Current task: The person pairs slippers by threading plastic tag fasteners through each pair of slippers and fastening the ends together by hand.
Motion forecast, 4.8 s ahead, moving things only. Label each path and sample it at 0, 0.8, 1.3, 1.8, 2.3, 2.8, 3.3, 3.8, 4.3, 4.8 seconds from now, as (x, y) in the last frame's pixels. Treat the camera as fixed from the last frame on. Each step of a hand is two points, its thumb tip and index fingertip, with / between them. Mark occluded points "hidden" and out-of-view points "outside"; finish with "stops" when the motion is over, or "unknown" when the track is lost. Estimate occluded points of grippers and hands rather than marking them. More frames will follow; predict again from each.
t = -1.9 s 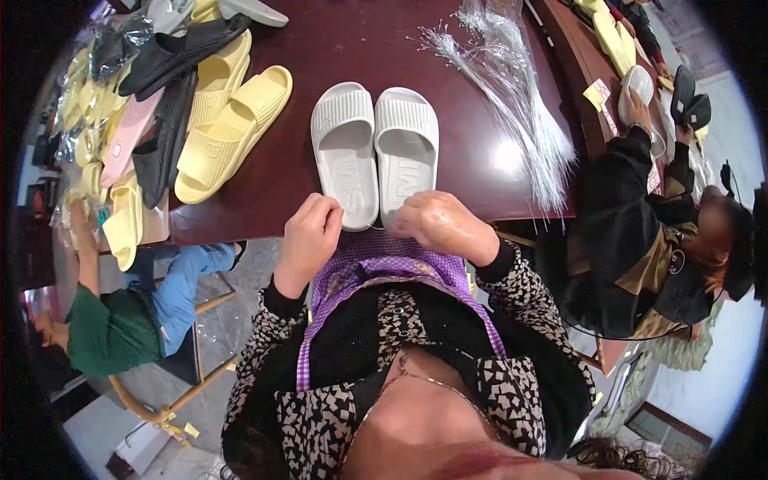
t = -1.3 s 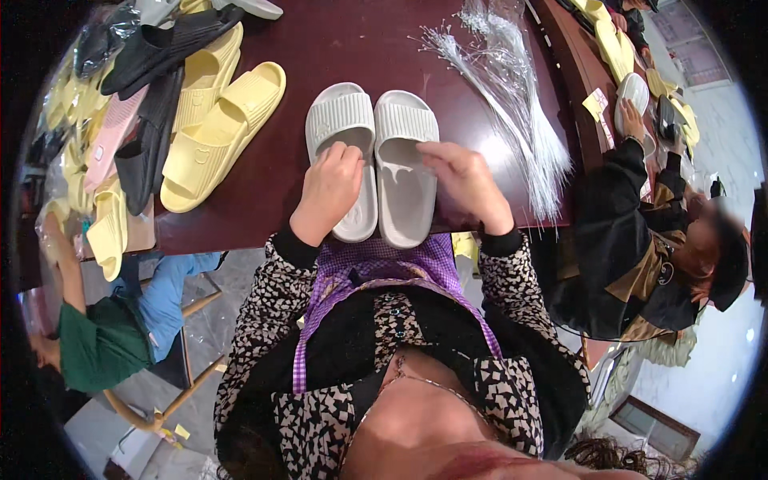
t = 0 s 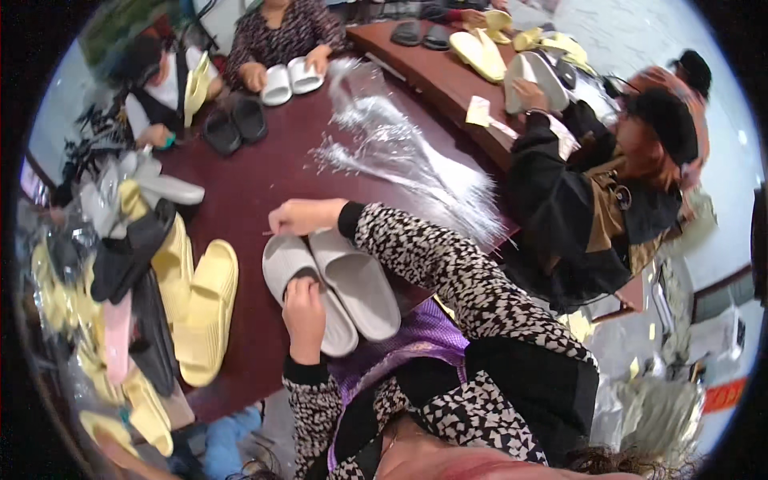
light grey slipper: (307, 292) (308, 311) stops
clear plastic tag fastener: (268, 233) (284, 200) (288, 222) (298, 213) (293, 221) (294, 223) (293, 223) (295, 225) (297, 223) (299, 231)
left hand: (314, 284)/(313, 281) (284, 229)/(283, 220) (290, 239)/(292, 238) (291, 226)/(294, 226) (282, 226)/(286, 224) (282, 226)/(285, 225) (281, 227)/(284, 226) (285, 228)/(287, 227) (288, 227)/(290, 226) (258, 243)/(258, 237)
right hand: (279, 232)/(279, 230) (299, 208)/(298, 206) (296, 225)/(296, 224) (308, 220)/(305, 220) (304, 227)/(300, 225) (304, 227)/(300, 227) (303, 228)/(298, 227) (303, 229)/(300, 228) (305, 222)/(303, 219) (335, 295)/(320, 284)

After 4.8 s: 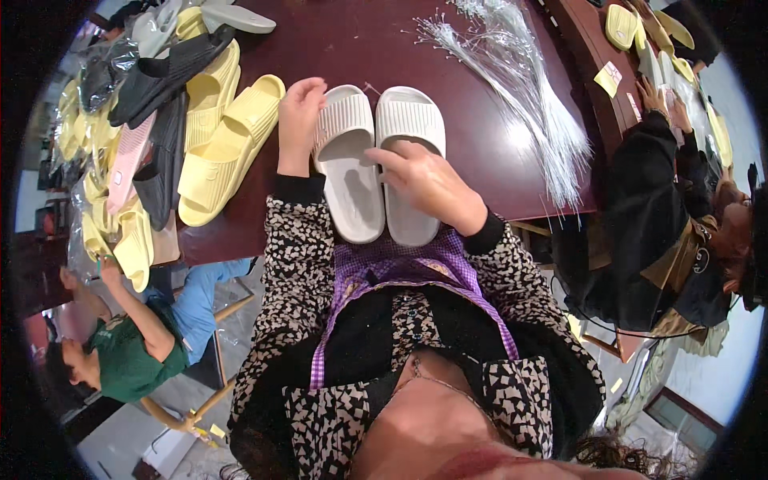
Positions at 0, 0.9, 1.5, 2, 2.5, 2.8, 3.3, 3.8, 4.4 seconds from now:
light grey slipper: (349, 163) (511, 47) (587, 63) (584, 48) stops
light grey slipper: (410, 156) (560, 62) (601, 117) (589, 100) stops
yellow slipper: (215, 174) (215, 174) (189, 218) (226, 191) (298, 159) (302, 153) (345, 170) (333, 147) (337, 163)
yellow slipper: (248, 121) (248, 121) (207, 173) (271, 152) (367, 138) (418, 132) (412, 157) (401, 164) (401, 164)
left hand: (319, 87)/(322, 82) (293, 110)/(296, 107) (270, 150)/(266, 143) (258, 184)/(258, 183) (311, 187)/(314, 181) (292, 187)/(295, 180) (321, 176)/(325, 165) (344, 172)/(344, 156) (380, 193)/(380, 179)
right hand: (389, 172)/(377, 152) (555, 46)/(551, 41) (598, 55)/(598, 43) (390, 137)/(388, 121) (414, 124)/(401, 133) (474, 112)/(460, 119) (421, 86)/(415, 87) (489, 77)/(489, 70) (460, 61)/(457, 55)

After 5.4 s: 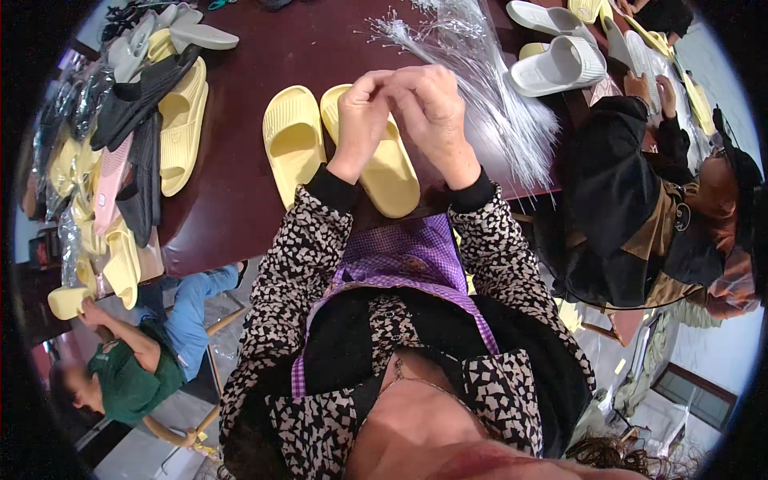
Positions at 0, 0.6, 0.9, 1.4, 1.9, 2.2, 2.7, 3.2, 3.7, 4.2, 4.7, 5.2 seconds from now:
yellow slipper: (295, 146) (295, 146) (295, 146) (295, 146) (295, 146) (295, 146) (295, 146) (295, 146) (295, 146) (295, 146) (295, 146) (298, 170)
clear plastic tag fastener: (386, 82) (317, 73) (264, 127) (311, 145) (359, 211) (352, 216) (369, 227) (354, 242) (361, 226) (347, 200) (353, 162) (354, 146)
left hand: (393, 85)/(401, 78) (283, 74)/(287, 72) (243, 121)/(247, 117) (260, 143)/(266, 137) (308, 217)/(312, 207) (342, 227)/(335, 209) (351, 234)/(347, 222) (329, 258)/(322, 253) (346, 241)/(340, 238) (371, 223)/(365, 222) (340, 177)/(335, 180) (336, 167)/(328, 165)
right hand: (397, 90)/(397, 78) (458, 79)/(462, 63) (466, 76)/(468, 61) (350, 157)/(339, 152) (403, 191)/(394, 184) (388, 217)/(374, 206) (405, 224)/(393, 212) (395, 236)/(386, 229) (388, 207)/(383, 204) (375, 176)/(365, 174) (378, 142)/(371, 135) (373, 91)/(379, 88)

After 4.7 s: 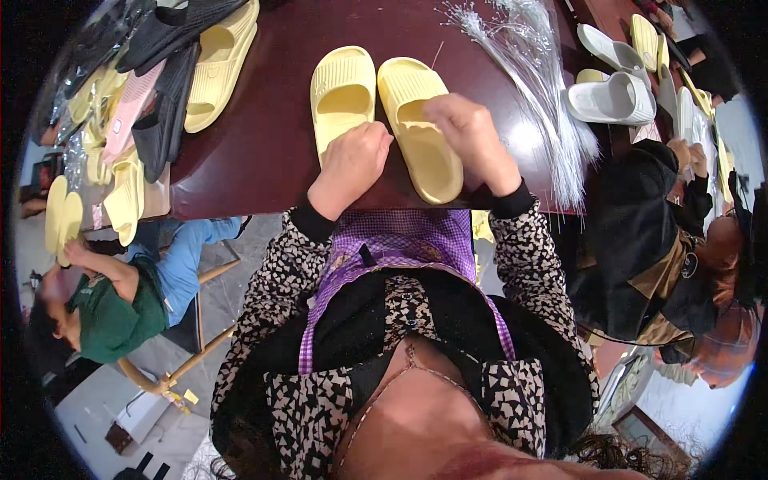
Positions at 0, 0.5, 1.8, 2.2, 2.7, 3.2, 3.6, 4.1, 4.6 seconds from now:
yellow slipper: (343, 110) (352, 119) (357, 162) (357, 162) (357, 162) (357, 162) (357, 162) (357, 162) (382, 128)
yellow slipper: (420, 128) (420, 128) (420, 128) (420, 128) (420, 128) (420, 128) (420, 128) (420, 128) (447, 120)
clear plastic tag fastener: (406, 127) (404, 114) (375, 55) (388, 58) (387, 65) (383, 74) (385, 79) (392, 68) hidden
left hand: (388, 139)/(381, 140) (385, 129)/(376, 125) (374, 68)/(373, 61) (380, 66)/(384, 64) (378, 68)/(385, 68) (373, 72)/(379, 74) (378, 75)/(382, 79) (373, 71)/(378, 71) (326, 69)/(328, 63)
right hand: (436, 114)/(430, 105) (434, 66)/(439, 65) (380, 63)/(377, 63) (399, 68)/(395, 69) (399, 73)/(392, 69) (396, 80)/(390, 74) (395, 80)/(390, 78) (412, 73)/(411, 69) (401, 130)/(403, 109)

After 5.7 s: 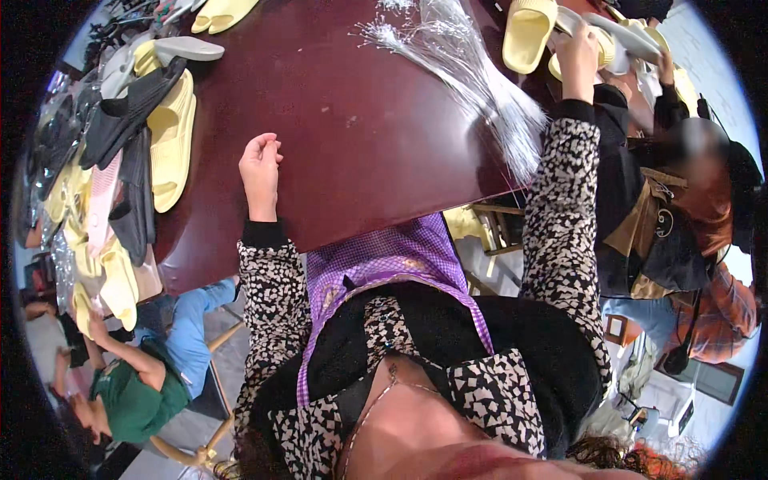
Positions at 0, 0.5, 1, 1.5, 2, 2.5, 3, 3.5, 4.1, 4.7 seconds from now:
yellow slipper: (528, 34) (499, 43) stops
yellow slipper: (584, 53) (553, 72) stops
yellow slipper: hidden hidden hidden (184, 226) (184, 226) (184, 226) (184, 226) (183, 227) (207, 200) (260, 179)
yellow slipper: hidden hidden hidden (213, 177) (213, 177) (213, 177) (213, 177) (212, 178) (252, 157) (361, 131)
clear plastic tag fastener: hidden hidden hidden (376, 98) (370, 107) (340, 129) (302, 177) (306, 157) (340, 139) (323, 117)
left hand: (274, 138)/(277, 131) (280, 137)/(280, 132) (355, 125)/(353, 119) (363, 114)/(359, 112) (313, 125)/(312, 126) (246, 180)/(246, 179) (255, 201)/(256, 199) (186, 211)/(166, 211) (204, 195)/(178, 187) (231, 178)/(214, 155)
right hand: (571, 32)/(575, 22) (413, 52)/(413, 49) (402, 49)/(402, 45) (382, 91)/(381, 90) (431, 95)/(429, 93) (454, 76)/(454, 73) (354, 150)/(346, 144) (363, 131)/(361, 139) (351, 126)/(349, 136) (414, 84)/(415, 92)

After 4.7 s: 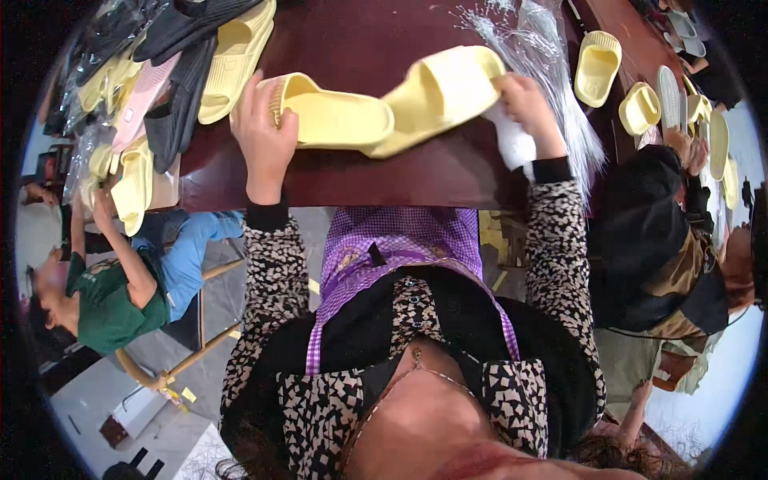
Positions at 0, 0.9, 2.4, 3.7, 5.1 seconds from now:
yellow slipper: (322, 116) (388, 121) (388, 121) (387, 101) (378, 114)
yellow slipper: (434, 101) (446, 136) stops
clear plastic tag fastener: (404, 76) (390, 26) (422, 212) (441, 119) (369, 44)
left hand: (288, 109)/(278, 80) (418, 89)/(422, 71) (403, 216)/(404, 211) (417, 117)/(413, 114) (410, 116)/(408, 109)
right hand: (495, 75)/(491, 82) (463, 86)/(455, 76) (463, 212)/(455, 203) (479, 77)/(486, 83) (380, 49)/(377, 47)

